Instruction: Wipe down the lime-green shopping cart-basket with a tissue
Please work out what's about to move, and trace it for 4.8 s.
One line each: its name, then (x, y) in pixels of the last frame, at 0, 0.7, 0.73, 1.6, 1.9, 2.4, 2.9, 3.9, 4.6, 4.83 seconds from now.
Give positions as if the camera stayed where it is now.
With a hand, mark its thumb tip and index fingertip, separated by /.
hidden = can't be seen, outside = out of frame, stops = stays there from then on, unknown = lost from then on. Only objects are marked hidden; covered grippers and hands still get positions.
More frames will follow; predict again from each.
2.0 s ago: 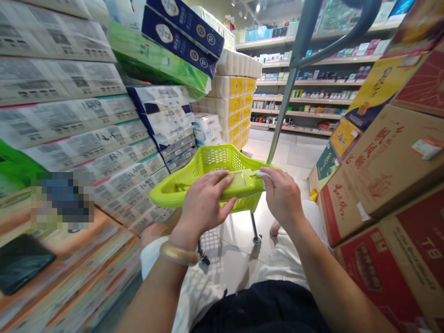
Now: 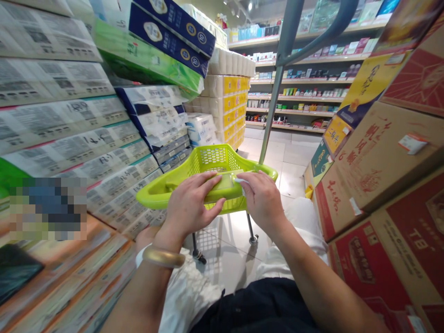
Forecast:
white tissue: (239, 180) (254, 179) (258, 177) (261, 182) (251, 191) (253, 189) (247, 194) (244, 201) (251, 196) (242, 203)
left hand: (224, 199)/(224, 179) (219, 194)/(221, 179) (219, 193)/(221, 179) (208, 192)/(215, 182) (192, 188)/(199, 169) (238, 206)/(240, 192) (230, 205)/(231, 201) (225, 202)/(226, 204) stops
right hand: (242, 181)/(235, 179) (255, 178)/(248, 176) (258, 176)/(251, 175) (262, 182)/(255, 180) (252, 192)/(243, 189) (254, 189)/(246, 186) (249, 193)/(241, 190) (248, 204)/(238, 198) (254, 197)/(245, 192) (247, 204)/(238, 199)

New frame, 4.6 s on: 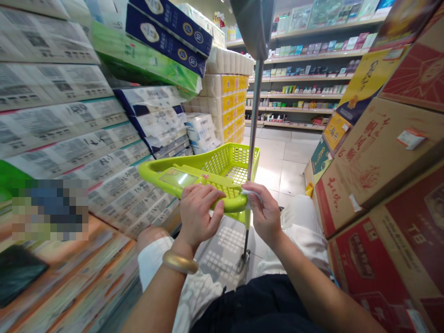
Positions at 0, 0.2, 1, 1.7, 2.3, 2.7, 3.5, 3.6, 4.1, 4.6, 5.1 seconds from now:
lime-green shopping cart: (216, 174) (216, 175) (216, 175) (216, 175) (217, 176) (218, 174) (212, 174) (212, 174) (209, 176) stops
white tissue: (248, 194) (239, 201) (245, 197) (246, 197) (250, 185) (242, 179) (235, 158) (234, 155) (233, 144) (228, 174) (226, 177)
left hand: (223, 201)/(225, 202) (222, 201)/(225, 203) (222, 201)/(224, 203) (220, 204)/(222, 205) (214, 197)/(214, 210) (234, 205)/(224, 213) (229, 205)/(216, 216) (228, 206)/(215, 216) (223, 206)/(214, 216) (219, 204)/(210, 215) (219, 205)/(211, 214)
right hand: (252, 195)/(243, 190) (245, 202)/(235, 197) (248, 198)/(238, 193) (248, 199)/(239, 194) (254, 185)/(249, 181) (238, 184)/(237, 170) unknown

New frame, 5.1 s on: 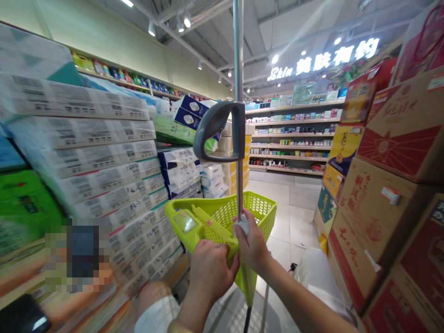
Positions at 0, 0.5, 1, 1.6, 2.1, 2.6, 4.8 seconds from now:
lime-green shopping cart: (225, 223) (226, 223) (226, 226) (229, 225) (231, 230) (234, 232) (240, 233)
white tissue: (241, 225) (241, 217) (243, 192) (243, 174) (238, 185) (230, 207) (228, 186)
left hand: (235, 253)/(228, 263) (235, 254)/(228, 263) (238, 254)/(230, 263) (234, 254)/(226, 263) (227, 254)/(218, 265) (223, 251)/(213, 266) (221, 251)/(212, 264)
right hand: (237, 225)/(239, 210) (235, 214)/(244, 193) (237, 191)/(252, 168) (249, 163)/(245, 165) (237, 170)/(233, 181) (225, 190)/(222, 201) (224, 189)/(227, 169)

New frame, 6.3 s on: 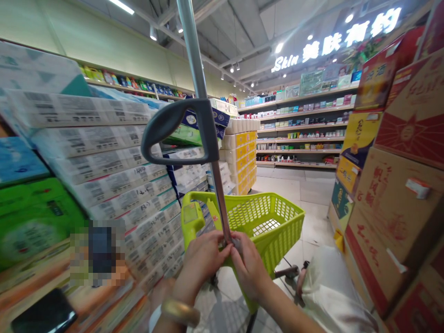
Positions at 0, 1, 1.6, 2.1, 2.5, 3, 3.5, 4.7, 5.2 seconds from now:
white tissue: (236, 245) (237, 239) (228, 241) (225, 241) (234, 239) (236, 240) (241, 239) (225, 244) (226, 244)
left hand: (229, 245)/(230, 239) (224, 241)/(225, 239) (218, 244)/(214, 231) (219, 244)/(218, 239) (220, 244)/(218, 241) (221, 245)/(218, 248) stops
right hand: (232, 251)/(227, 238) (236, 243)/(231, 234) (230, 245)/(220, 231) (226, 252)/(218, 237) (236, 248)/(228, 237) (240, 252)/(231, 237) (246, 251)/(235, 234) (232, 257)/(221, 236) (233, 256)/(222, 237)

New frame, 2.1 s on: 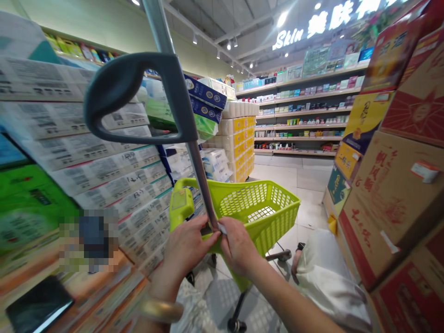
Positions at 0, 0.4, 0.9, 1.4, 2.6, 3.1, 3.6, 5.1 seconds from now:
white tissue: (222, 228) (231, 226) (233, 226) (239, 225) (222, 231) (223, 231) (232, 222) (230, 224)
left hand: (216, 231)/(214, 226) (216, 232)/(215, 228) (217, 232)/(215, 235) (218, 232)/(216, 235) (217, 232)/(215, 234) (216, 231)/(214, 234) (214, 230)/(209, 233) (211, 228)/(207, 231)
right hand: (223, 239)/(214, 224) (233, 234)/(225, 224) (237, 238)/(229, 223) (244, 237)/(233, 221) (230, 243)/(218, 223) (231, 243)/(219, 224) (240, 233)/(230, 217) (235, 235)/(225, 219)

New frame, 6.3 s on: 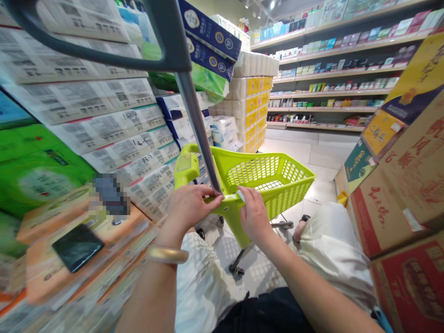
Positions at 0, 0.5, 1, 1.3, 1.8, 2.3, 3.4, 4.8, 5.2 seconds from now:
white tissue: (241, 195) (246, 198) (243, 202) (229, 208) (232, 204) (243, 200) (244, 199) (225, 200) (246, 196)
left hand: (221, 197)/(217, 198) (221, 199)/(218, 201) (222, 201)/(219, 202) (221, 201)/(220, 201) (222, 202)/(220, 203) (221, 203)/(220, 203) (208, 199)/(208, 196) (218, 207)/(221, 191) (218, 206)/(222, 192)
right hand: (246, 207)/(236, 187) (251, 209)/(243, 188) (250, 212)/(240, 192) (235, 217)/(224, 196) (240, 215)/(228, 193) (249, 211)/(239, 191) (252, 209)/(239, 190) (229, 208)/(220, 197) (251, 204)/(240, 193)

